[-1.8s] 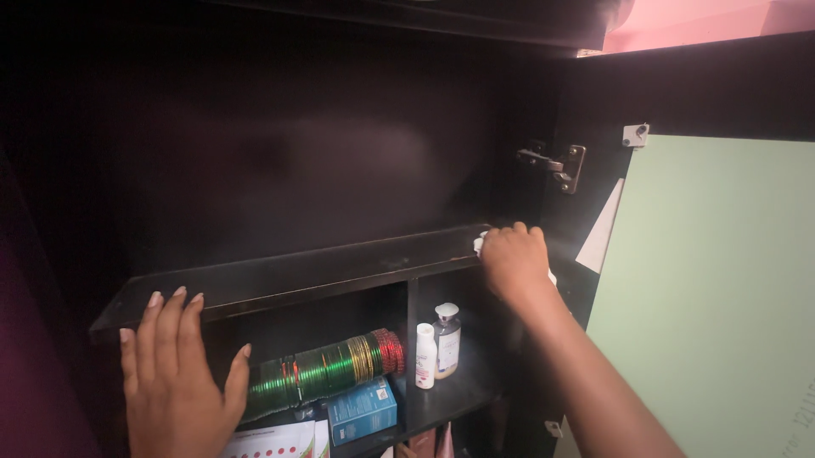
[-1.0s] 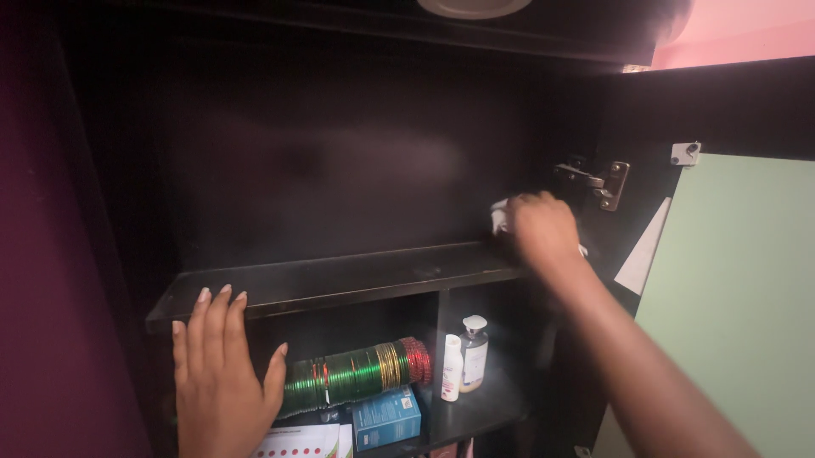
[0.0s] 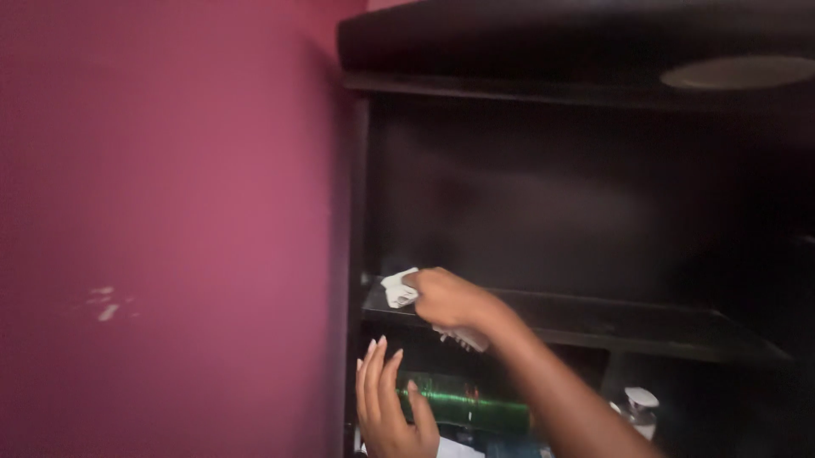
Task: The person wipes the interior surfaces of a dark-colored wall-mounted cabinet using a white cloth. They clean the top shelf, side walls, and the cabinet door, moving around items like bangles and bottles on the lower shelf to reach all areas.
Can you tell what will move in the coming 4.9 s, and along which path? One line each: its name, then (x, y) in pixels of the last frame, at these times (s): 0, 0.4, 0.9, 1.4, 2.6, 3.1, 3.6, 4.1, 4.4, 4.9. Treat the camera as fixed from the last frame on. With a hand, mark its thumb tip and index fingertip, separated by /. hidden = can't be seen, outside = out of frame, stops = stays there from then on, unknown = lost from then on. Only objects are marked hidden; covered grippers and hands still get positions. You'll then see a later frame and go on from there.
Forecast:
white cleaning cloth: (405, 290) (366, 330) (360, 418) (385, 344) (397, 325) (497, 356) (637, 338) (587, 330) (580, 343) (670, 336)
left hand: (410, 386)/(395, 351) (382, 418)/(362, 390) (369, 419)/(364, 388) (435, 344)/(431, 298) (419, 327)/(406, 290) (553, 355)/(553, 309) (637, 341)/(649, 306) (536, 316)/(545, 278) (496, 292)/(483, 272) (486, 289)/(481, 281)
right hand: (427, 301)/(406, 288) (400, 343)/(360, 331) outside/(370, 412) (575, 326)/(578, 300) (559, 376)/(610, 334) (555, 380)/(610, 335) (598, 389)/(646, 347) (597, 372)/(585, 323) (558, 346)/(564, 329) (678, 332)/(672, 318)

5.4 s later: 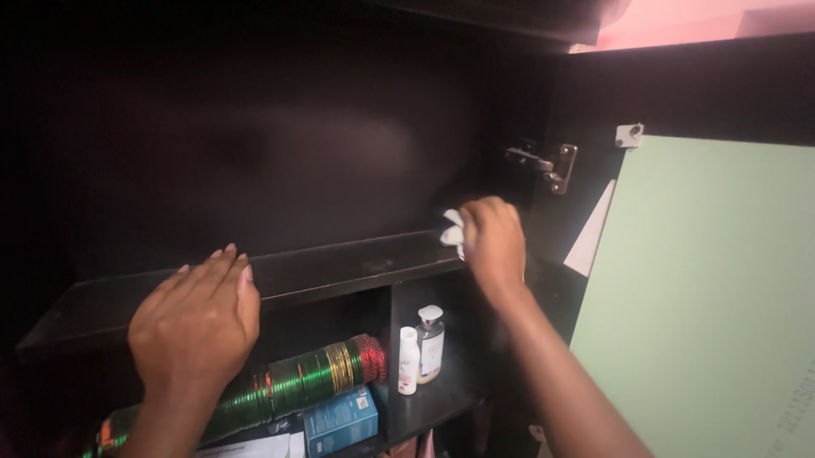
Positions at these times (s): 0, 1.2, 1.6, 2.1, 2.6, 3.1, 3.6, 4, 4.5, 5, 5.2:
white cleaning cloth: (458, 234) (504, 215) (528, 132) (529, 144) (586, 81) (638, 104) (553, 169) (532, 220) (456, 335) (424, 394) (421, 400)
left hand: (241, 267)/(237, 263) (261, 277)/(237, 233) (249, 283)/(234, 243) (250, 283)/(235, 244) (248, 282)/(233, 248) (248, 283)/(236, 253) (244, 283)/(235, 256) (243, 283)/(235, 261) (362, 318)/(324, 262) (381, 353)/(407, 356) (363, 342)/(400, 352)
right hand: (466, 216)/(467, 213) (490, 265)/(493, 222) (501, 170)/(502, 153) (513, 187)/(515, 172) (590, 123)/(592, 72) (582, 81)/(592, 74) (496, 181)/(500, 157) (484, 238)/(482, 228) (477, 252)/(447, 257) (429, 338)/(397, 306) (442, 348)/(424, 324)

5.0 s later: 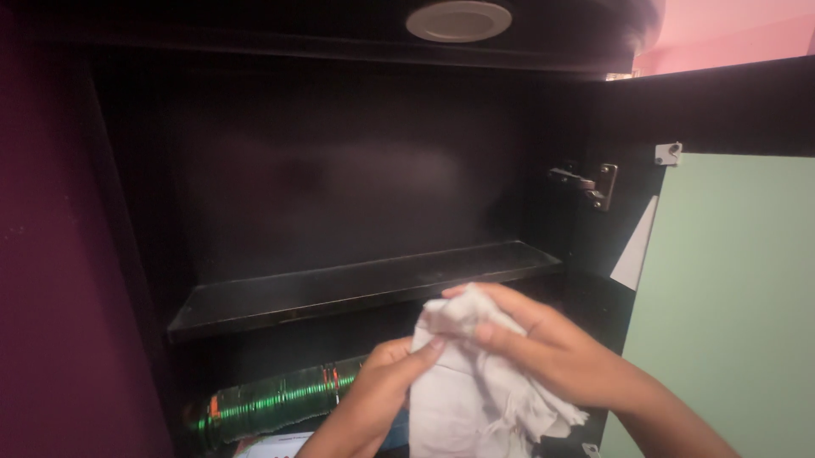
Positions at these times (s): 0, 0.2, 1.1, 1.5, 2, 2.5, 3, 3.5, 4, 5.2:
white cleaning cloth: (478, 379) (475, 385) (498, 397) (467, 400) (489, 406) (468, 404) (489, 379) (463, 390) (486, 393) (601, 155)
left hand: (439, 344)/(460, 349) (423, 334)/(454, 346) (435, 364)/(450, 322) (415, 328)/(438, 308) (402, 327)/(406, 299) (409, 319)/(431, 315) (460, 387)/(468, 367) (436, 343)/(451, 311) (450, 368)/(456, 341) (457, 236)/(452, 210)
right hand: (484, 325)/(454, 301) (494, 338)/(477, 319) (482, 308)/(481, 332) (488, 331)/(483, 325) (521, 340)/(515, 332) (506, 346)/(495, 313) (477, 290)/(476, 289) (512, 401)/(519, 323) (495, 361)/(501, 354) (572, 180)/(561, 157)

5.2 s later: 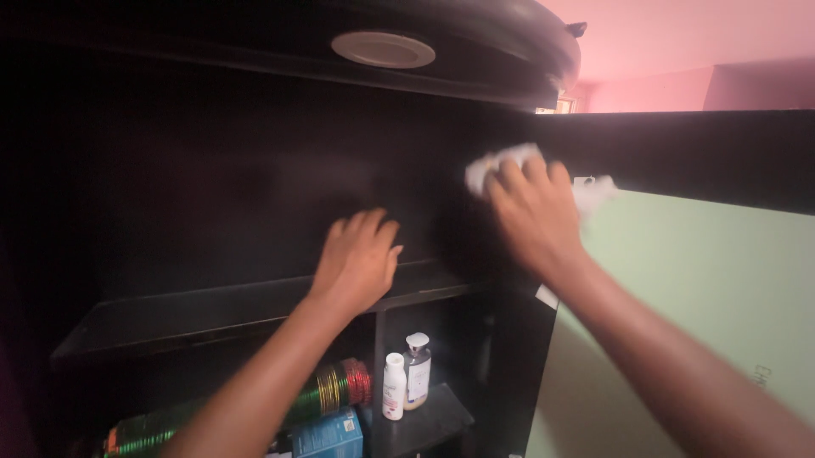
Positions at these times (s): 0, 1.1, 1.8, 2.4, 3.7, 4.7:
white cleaning cloth: (528, 176) (545, 182) (537, 176) (585, 251) (703, 153) outside
left hand: (399, 251)/(393, 225) (437, 295)/(467, 260) (430, 294)/(461, 263) (435, 296)/(461, 262) (463, 303)/(480, 261) (453, 298)/(471, 253)
right hand: (504, 198)/(494, 176) (499, 217)/(502, 201) (495, 197)/(489, 162) (556, 291)/(543, 251) (671, 186)/(658, 128) outside

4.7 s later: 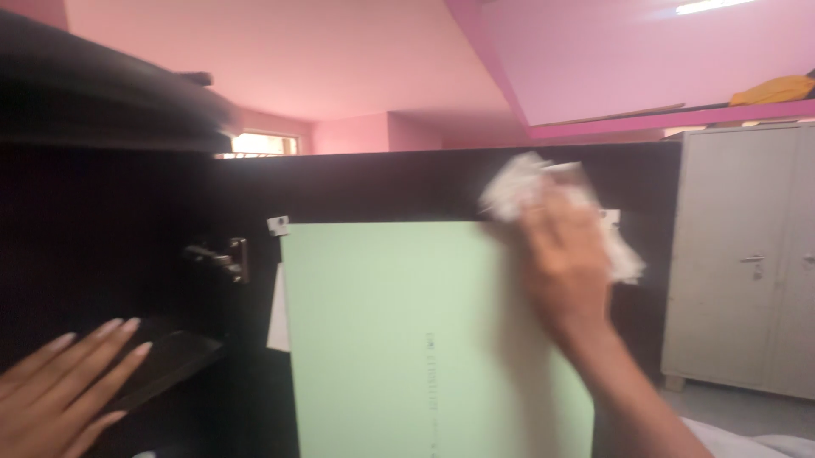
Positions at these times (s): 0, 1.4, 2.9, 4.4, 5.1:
white cleaning cloth: (558, 210) (629, 211) (237, 233) hidden outside
left hand: (122, 421)/(134, 352) (523, 314)/(509, 248) (222, 434)/(187, 357) unknown
right hand: (539, 239)/(528, 198) (627, 234)/(624, 201) (202, 267)/(181, 236) unknown

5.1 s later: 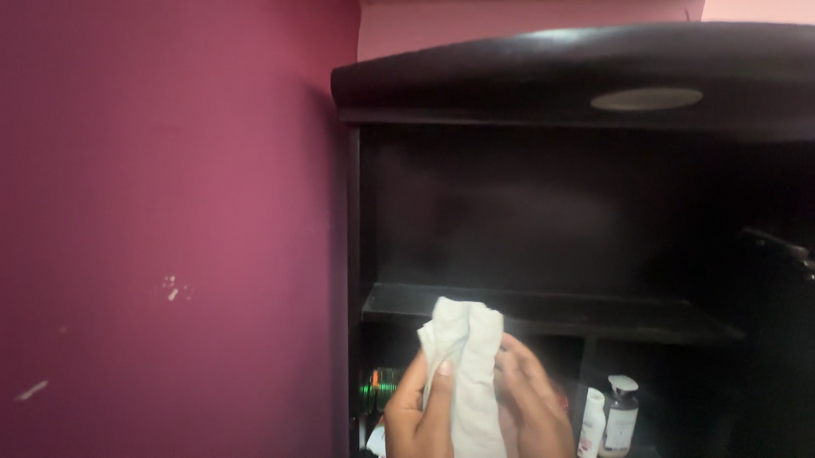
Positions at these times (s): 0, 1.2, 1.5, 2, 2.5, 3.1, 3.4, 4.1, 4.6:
white cleaning cloth: (463, 375) outside outside outside (498, 451) (513, 430) (504, 372) (507, 155) (418, 154)
left hand: (446, 363)/(443, 330) (444, 417)/(464, 415) (484, 441)/(506, 422) (425, 405)/(458, 403) (458, 418)/(473, 407) (489, 442)/(489, 415) (503, 377)/(509, 361) (448, 239)/(419, 205) (430, 242)/(407, 209)
right hand: (506, 360)/(496, 342) outside/(572, 441) outside/(546, 441) outside outside/(540, 436) (542, 449)/(555, 403) (515, 401)/(515, 366) (496, 170)/(498, 147) (398, 155)/(389, 134)

